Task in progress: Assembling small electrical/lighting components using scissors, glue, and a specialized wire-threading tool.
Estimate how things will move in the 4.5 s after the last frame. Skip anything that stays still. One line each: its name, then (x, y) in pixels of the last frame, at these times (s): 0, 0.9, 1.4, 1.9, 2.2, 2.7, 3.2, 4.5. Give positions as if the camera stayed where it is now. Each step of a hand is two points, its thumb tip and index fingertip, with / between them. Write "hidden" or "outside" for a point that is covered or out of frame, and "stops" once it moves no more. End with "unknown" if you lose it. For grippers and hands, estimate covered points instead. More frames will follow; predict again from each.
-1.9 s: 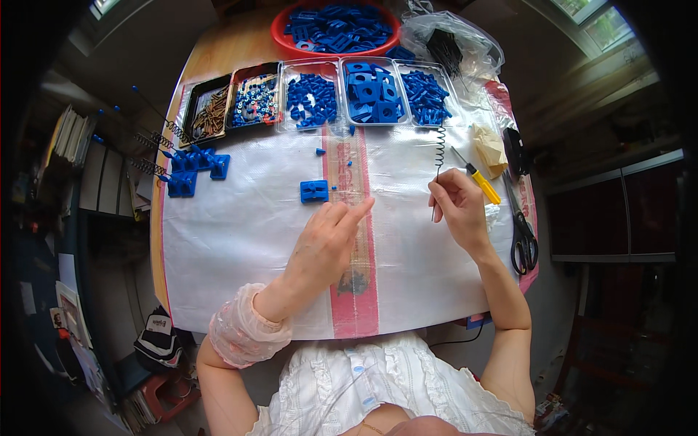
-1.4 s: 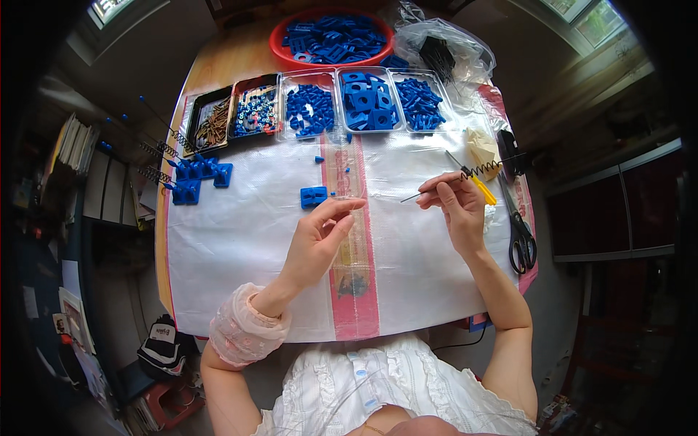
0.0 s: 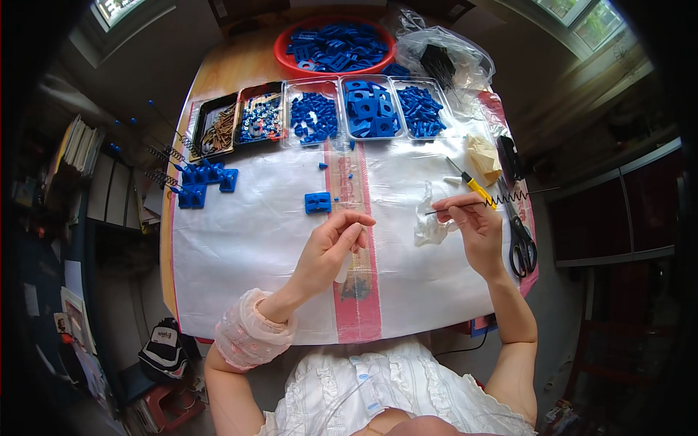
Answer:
black coiled antenna wire: (505, 198) (461, 202) (460, 209) (457, 180) (413, 180) (399, 192) stops
small white glue bottle: (345, 264) (347, 271) (346, 273) (341, 269) (341, 272) (346, 277) (347, 284) hidden
crumpled white tissue: (431, 221) (383, 240) (384, 244) (376, 239) (378, 241) (382, 237) (415, 234) (410, 246)
left hand: (358, 228)/(372, 225) (367, 238)/(373, 231) (369, 241)/(373, 235) (365, 239)/(368, 234) (364, 242)/(368, 236) (373, 245)/(377, 240) (370, 237)/(387, 234) (362, 245)/(369, 224)
right hand: (451, 209)/(443, 207) (401, 224)/(394, 220) (399, 228)/(393, 226) (416, 209)/(411, 215) (430, 219)/(437, 219) (391, 238)/(396, 224) (419, 214)/(427, 192) (420, 227)/(419, 220)

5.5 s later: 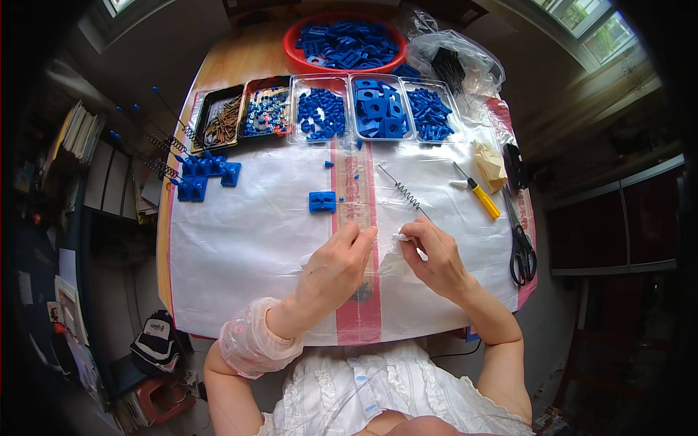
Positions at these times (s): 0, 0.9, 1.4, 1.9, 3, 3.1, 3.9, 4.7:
crumpled white tissue: (398, 253) (395, 251) (401, 254) (406, 253) (403, 255) (403, 255) (452, 226) (476, 234)
left hand: (364, 251)/(372, 231) (360, 249)/(367, 236) (360, 252)/(368, 241) (361, 256)/(370, 242) (361, 253)/(370, 236) (361, 254)/(370, 237) (360, 251)/(368, 236) (360, 235)/(372, 232)
right hand: (404, 243)/(404, 232) (400, 245)/(404, 234) (402, 250)/(405, 241) (406, 246)/(407, 239) (403, 250)/(403, 242) (403, 250)/(403, 242) (457, 217)/(459, 212) (473, 211)/(477, 208)

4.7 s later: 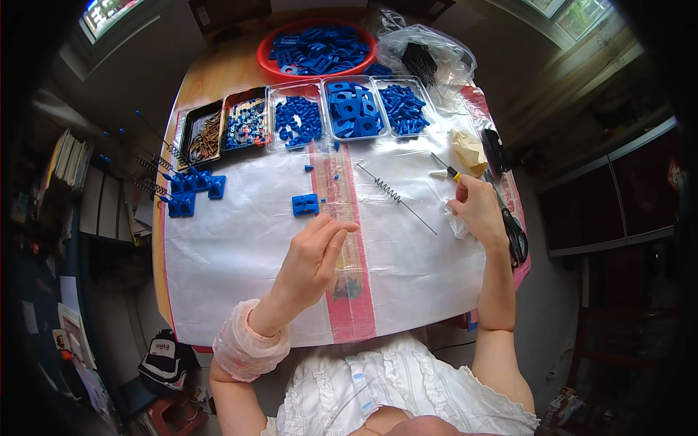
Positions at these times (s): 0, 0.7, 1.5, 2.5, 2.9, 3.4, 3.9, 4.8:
black coiled antenna wire: (388, 191) (388, 191) (384, 193) (374, 202) (324, 203) (294, 207) (275, 212) (288, 214)
small white glue bottle: hidden hidden (392, 223) (458, 169) (455, 170) (453, 174) (458, 178) (454, 185)
left hand: (341, 233)/(353, 229) (331, 220)/(358, 227) (379, 178)/(418, 188) (383, 214)/(384, 203) (339, 227)/(341, 216) (316, 209)/(308, 191) (291, 205)/(292, 201) (294, 205)/(302, 203)
right hand: (456, 199)/(460, 196) (416, 218)/(425, 212) (403, 203)/(381, 215) (473, 166)/(458, 166) (469, 168)/(455, 166) (461, 173)/(453, 169) (467, 170)/(459, 174) (461, 175)/(456, 179)

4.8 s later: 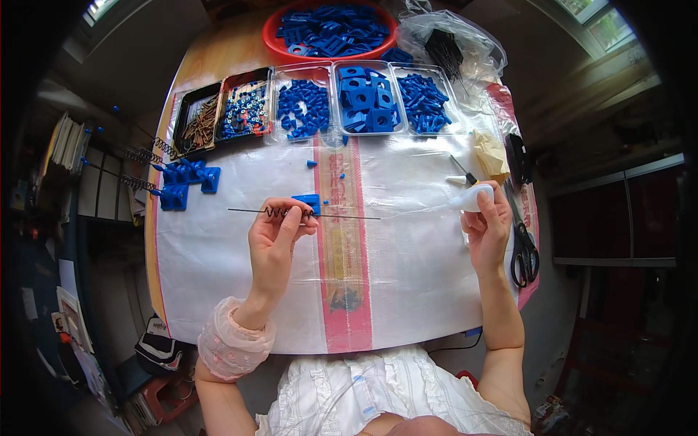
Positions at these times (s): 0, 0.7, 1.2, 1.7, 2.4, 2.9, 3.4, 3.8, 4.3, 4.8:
black coiled antenna wire: (288, 213) (288, 213) (287, 216) (286, 217) (286, 217) (289, 234) (272, 212) (272, 190) (276, 191) (278, 194)
small white glue bottle: (474, 198) (474, 199) (475, 199) (474, 201) (475, 199) (479, 186) (466, 196) (469, 205) (455, 213) (453, 213)
left hand: (293, 209)/(302, 207) (295, 209)/(302, 207) (296, 212)/(302, 209) (294, 214)/(301, 210) (294, 214)/(300, 210) (307, 233)/(302, 227) (304, 216)/(287, 217) (291, 186)/(286, 194) (295, 189)/(290, 197) (297, 192)/(293, 200)
right hand: (484, 189)/(477, 192) (482, 189)/(476, 191) (481, 192)/(477, 193) (481, 193)/(476, 193) (482, 192)/(477, 192) (490, 189)/(483, 185) (477, 198)/(470, 188) (476, 201)/(469, 194) (459, 211)/(456, 202) (456, 210)/(453, 203)

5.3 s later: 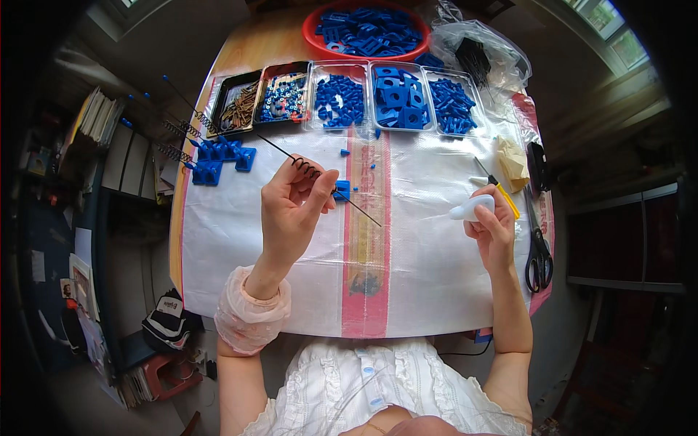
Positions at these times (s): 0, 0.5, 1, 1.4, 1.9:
black coiled antenna wire: (313, 172) (325, 190) (374, 171) (395, 130) (380, 110)
small white glue bottle: (476, 208) (502, 182) (499, 184) (485, 162) (452, 153)
left hand: (332, 172)/(325, 181) (352, 195)/(336, 194) (391, 189)/(355, 181) (415, 150)/(378, 147) (402, 114)/(384, 128)
right hand: (479, 205)/(476, 199) (503, 187)/(503, 177) (494, 193)/(496, 177) (475, 171)/(481, 158) (443, 160)/(455, 152)

